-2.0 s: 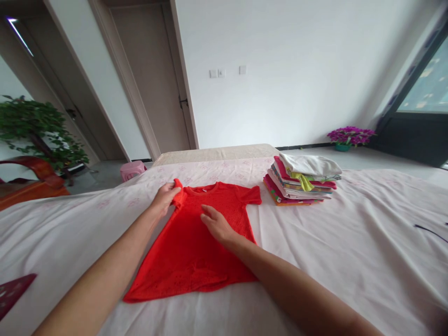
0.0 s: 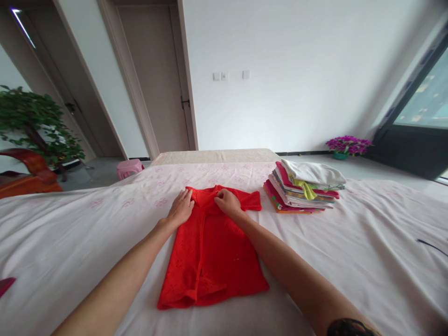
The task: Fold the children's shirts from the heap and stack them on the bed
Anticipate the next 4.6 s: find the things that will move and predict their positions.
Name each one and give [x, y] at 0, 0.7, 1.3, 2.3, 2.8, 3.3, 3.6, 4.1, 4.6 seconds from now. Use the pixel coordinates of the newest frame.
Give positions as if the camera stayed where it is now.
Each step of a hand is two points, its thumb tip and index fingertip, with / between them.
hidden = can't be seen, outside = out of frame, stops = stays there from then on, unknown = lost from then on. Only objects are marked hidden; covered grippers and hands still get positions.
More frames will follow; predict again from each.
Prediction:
left hand: [192, 201]/[193, 191] [202, 200]/[196, 192] [201, 200]/[194, 192] [211, 258]/[207, 234] [208, 256]/[208, 235] [204, 253]/[205, 234] [203, 252]/[205, 234] [201, 250]/[205, 235] [197, 247]/[204, 235]
right hand: [218, 200]/[217, 200] [219, 197]/[222, 196] [220, 197]/[223, 196] [233, 208]/[229, 199] unknown

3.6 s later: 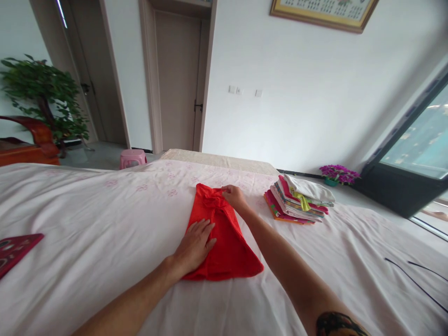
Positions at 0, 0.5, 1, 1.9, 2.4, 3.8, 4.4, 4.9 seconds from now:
red children's T-shirt: [219, 235] [218, 236] [216, 236] [212, 231] [212, 231] [211, 233] stops
left hand: [214, 239]/[215, 225] [213, 237]/[215, 226] [210, 234]/[214, 225] [211, 255]/[215, 244] [208, 251]/[214, 257] [200, 192]/[199, 186] [206, 201]/[205, 202] [211, 208]/[211, 198]
right hand: [224, 195]/[221, 190] [212, 201]/[215, 199] [212, 197]/[209, 193] [222, 261]/[217, 256] [221, 256]/[215, 264] [209, 248]/[207, 230] [209, 248]/[207, 231] unknown

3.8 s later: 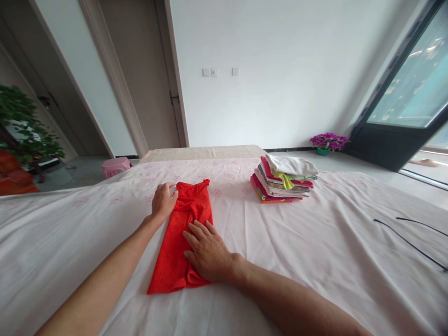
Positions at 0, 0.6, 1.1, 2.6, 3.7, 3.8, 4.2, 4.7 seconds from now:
left hand: [177, 192]/[175, 186] [183, 200]/[184, 200] [192, 206]/[192, 195] [200, 191]/[199, 183] [156, 260]/[168, 261] [157, 265]/[166, 265] [169, 244]/[171, 241] [163, 241]/[157, 244]

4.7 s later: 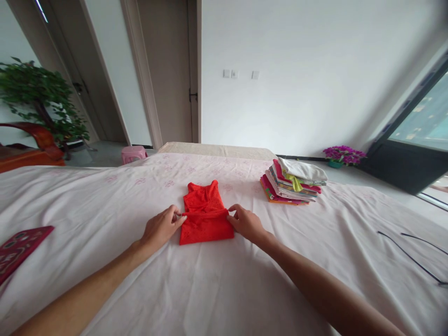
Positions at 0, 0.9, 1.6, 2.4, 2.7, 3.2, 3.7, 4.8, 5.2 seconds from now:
red children's T-shirt: [205, 216] [202, 216] [205, 200] [205, 203] [204, 203] [206, 193] [210, 206] stops
left hand: [183, 219]/[178, 221] [178, 225]/[181, 227] [190, 197]/[191, 198] [203, 201]/[202, 193] [191, 194]/[192, 191] [192, 186]/[193, 183] [176, 216]/[191, 212] [190, 215]/[191, 210] [192, 211]/[190, 206]
right hand: [231, 218]/[230, 215] [225, 241]/[215, 226] [223, 194]/[218, 198] [208, 200]/[207, 193] [216, 193]/[216, 195] [225, 188]/[223, 186] [241, 214]/[228, 211] [200, 210]/[200, 208] [200, 205]/[200, 207]

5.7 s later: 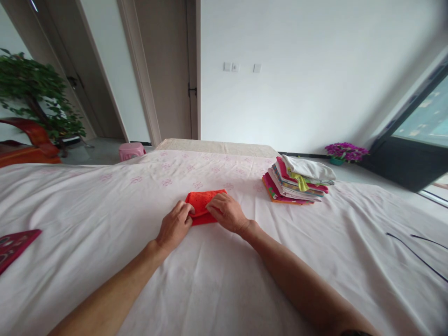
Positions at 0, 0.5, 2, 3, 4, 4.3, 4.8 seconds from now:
red children's T-shirt: [206, 206] [209, 207] [243, 189] [309, 167] stops
left hand: [186, 217]/[193, 215] [186, 217]/[191, 215] [178, 206]/[179, 200] [190, 218]/[192, 220] [182, 219]/[183, 206] [178, 222]/[175, 209] [176, 221]/[174, 210]
right hand: [210, 208]/[209, 211] [231, 215]/[227, 210] [250, 174]/[245, 178] [292, 173]/[293, 163] [262, 225]/[259, 211] stops

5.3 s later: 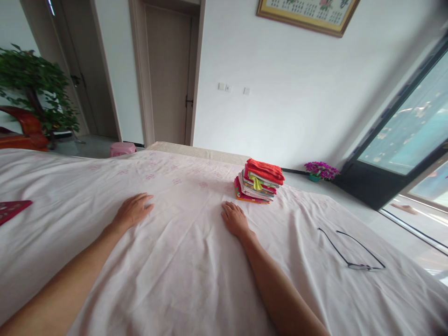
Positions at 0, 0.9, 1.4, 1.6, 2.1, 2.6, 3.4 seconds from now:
red children's T-shirt: [265, 171] [265, 171] [265, 171] [265, 171] [265, 171] [267, 170] [269, 157]
bundle of folded shirts, white and lime green on top: [260, 184] [260, 184] [260, 184] [260, 184] [260, 184] [255, 183] [260, 169]
right hand: [224, 213]/[222, 205] [224, 213]/[222, 206] [225, 213]/[223, 205] [225, 213]/[223, 205] [237, 186]/[238, 174] [246, 182]/[249, 162] [258, 164]/[262, 156]

